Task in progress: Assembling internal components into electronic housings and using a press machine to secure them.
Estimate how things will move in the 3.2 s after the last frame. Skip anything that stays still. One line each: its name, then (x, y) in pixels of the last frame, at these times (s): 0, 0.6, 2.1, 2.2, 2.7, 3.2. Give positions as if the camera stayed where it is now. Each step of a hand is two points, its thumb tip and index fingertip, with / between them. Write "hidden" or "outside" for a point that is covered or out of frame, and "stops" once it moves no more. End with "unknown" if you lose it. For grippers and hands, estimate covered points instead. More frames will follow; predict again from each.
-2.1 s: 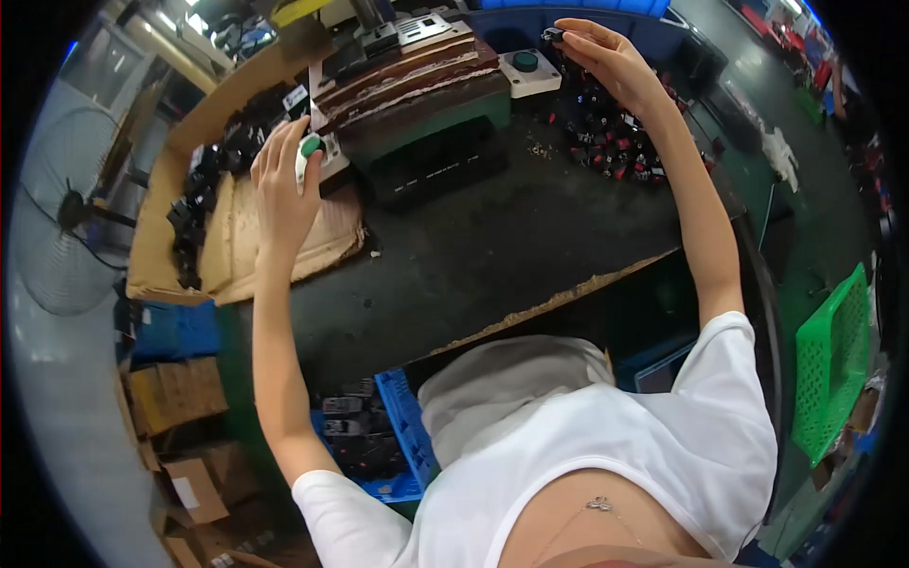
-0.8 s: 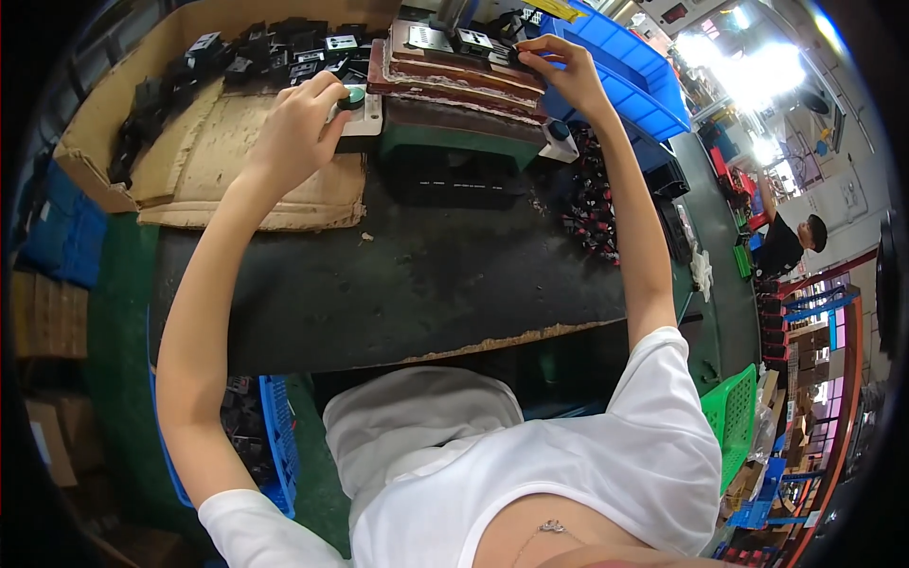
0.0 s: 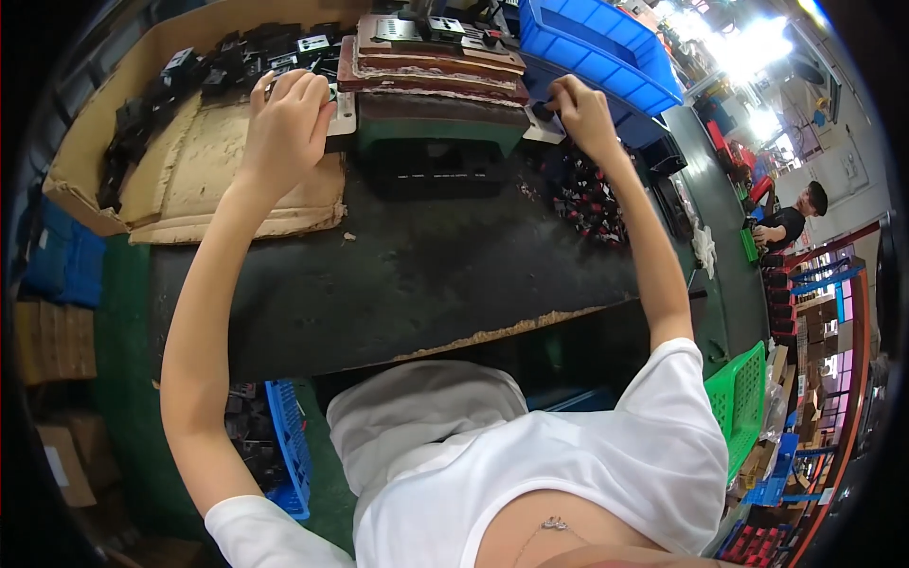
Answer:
black socket faceplate: (442, 33) (442, 33) (404, 73) (402, 126) (446, 120) (431, 118)
small red and black rocker switch: (490, 37) (490, 37) hidden hidden (501, 125) (483, 122)
left hand: (329, 103)/(321, 98) (332, 98)/(326, 97) (337, 87)/(348, 86) (376, 120)/(384, 117) (368, 136)/(395, 122) (358, 126)/(379, 118)
right hand: (560, 85)/(555, 89) (554, 98)/(552, 97) (431, 94)/(423, 49) (429, 149)/(416, 101) (497, 142)/(516, 113) (494, 144)/(509, 109)

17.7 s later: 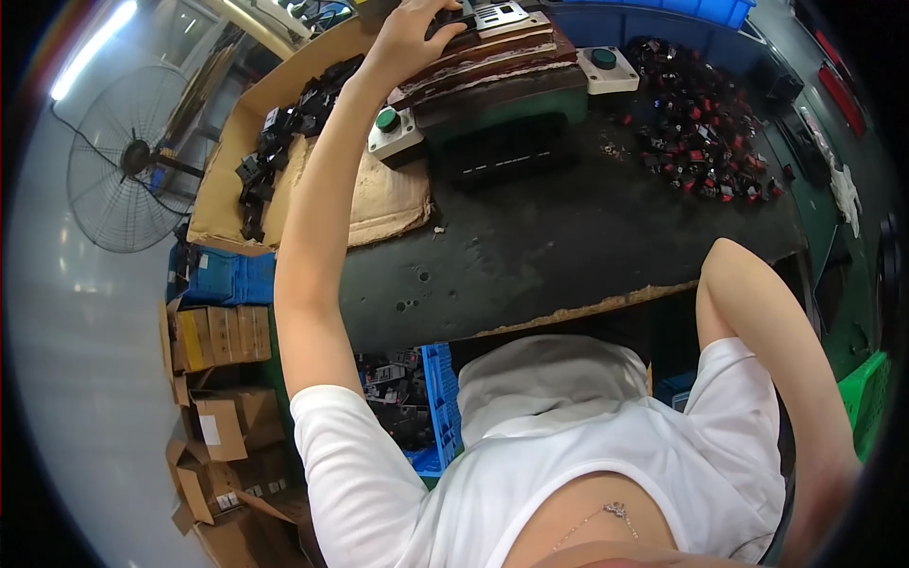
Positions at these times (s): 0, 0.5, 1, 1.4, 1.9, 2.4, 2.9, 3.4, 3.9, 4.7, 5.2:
small red and black rocker switch: hidden hidden hidden hidden (622, 124) (602, 115) (600, 31) (528, 2) (518, 3) stops
left hand: (460, 25)/(450, 4) (468, 55)/(450, 11) (394, 144)/(376, 117) (398, 147)/(385, 108) (398, 143)/(389, 109) (395, 143)/(387, 110) (400, 145)/(391, 113) (407, 150)/(394, 121) (409, 150)/(395, 118) (401, 144)/(393, 114) (394, 136)/(381, 107)

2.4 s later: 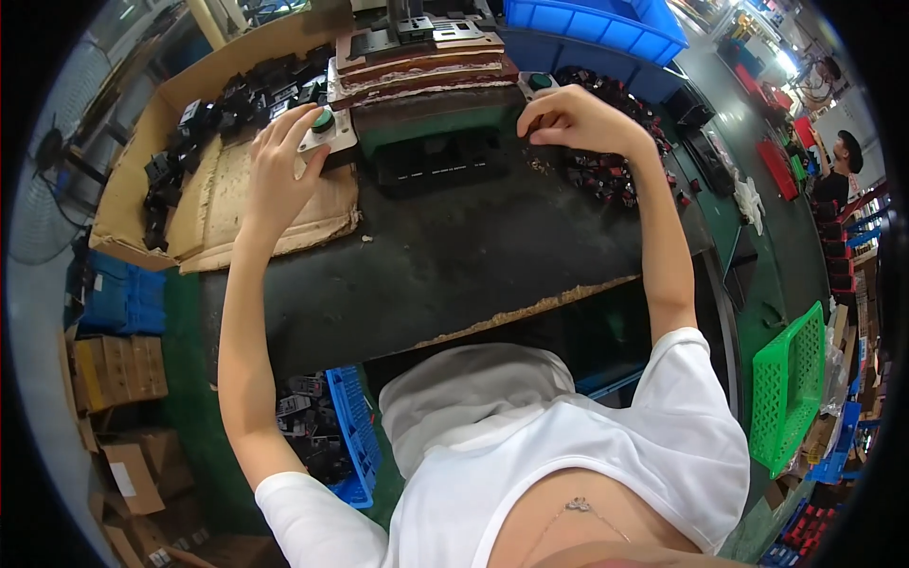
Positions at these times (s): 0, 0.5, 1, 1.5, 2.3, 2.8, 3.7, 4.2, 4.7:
small red and black rocker switch: (531, 133) (551, 57) (487, 21) (470, 22) (468, 25) (468, 25) hidden hidden hidden
left hand: (322, 146)/(320, 109) (325, 149)/(322, 113) (331, 156)/(324, 122) (332, 156)/(325, 120) (324, 149)/(324, 114) (319, 139)/(313, 105) (299, 118)/(277, 73) (293, 125)/(270, 78) (296, 113)/(281, 84)
right hand: (535, 142)/(527, 131) (559, 67)/(538, 47) (498, 29)/(489, 10) (468, 22)/(470, 13) (543, 44)/(531, 41) (544, 58)/(536, 55) (546, 58)/(540, 58) (470, 23)/(467, 10) (414, 37)/(414, 6)

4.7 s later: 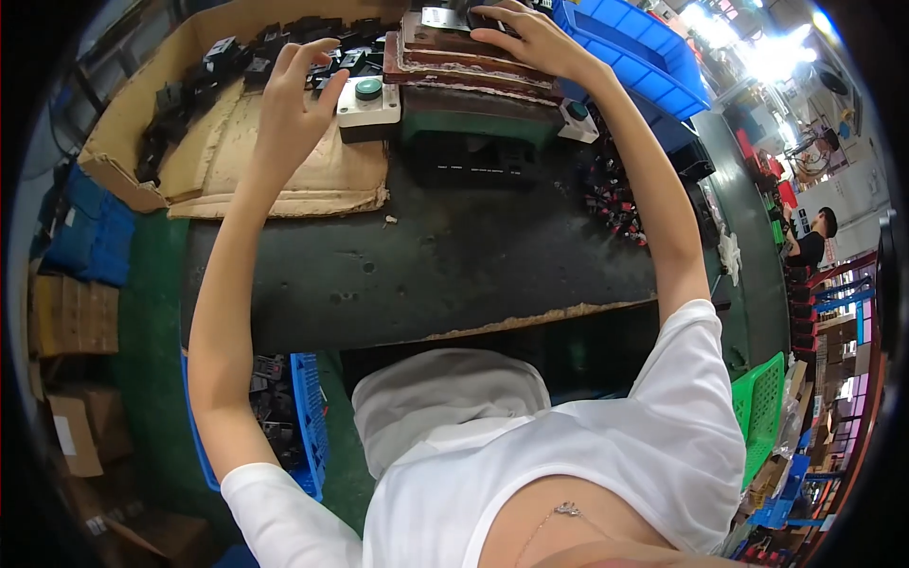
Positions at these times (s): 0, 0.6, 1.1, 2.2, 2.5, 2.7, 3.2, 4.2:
black socket faceplate: (472, 21) (459, 131) (460, 125) (458, 106) (463, 133) (464, 126) (454, 95) (334, 40)
small red and black rocker switch: hidden hidden hidden (510, 105) (520, 124) (524, 122) (509, 116) (444, 36)
left hand: (345, 75)/(339, 41) (426, 153)/(434, 123) (413, 142)/(422, 131) (376, 111)/(389, 98) (401, 121)/(395, 77) (393, 98)/(403, 87) (415, 140)/(425, 155) (342, 70)/(364, 109)
right hand: (477, 36)/(481, 8) (476, 149)/(479, 106) (487, 146)/(507, 130) (514, 115)/(529, 103) (523, 107)/(512, 112) (526, 105)/(521, 114) (527, 102)/(515, 110) (502, 132)/(489, 132)

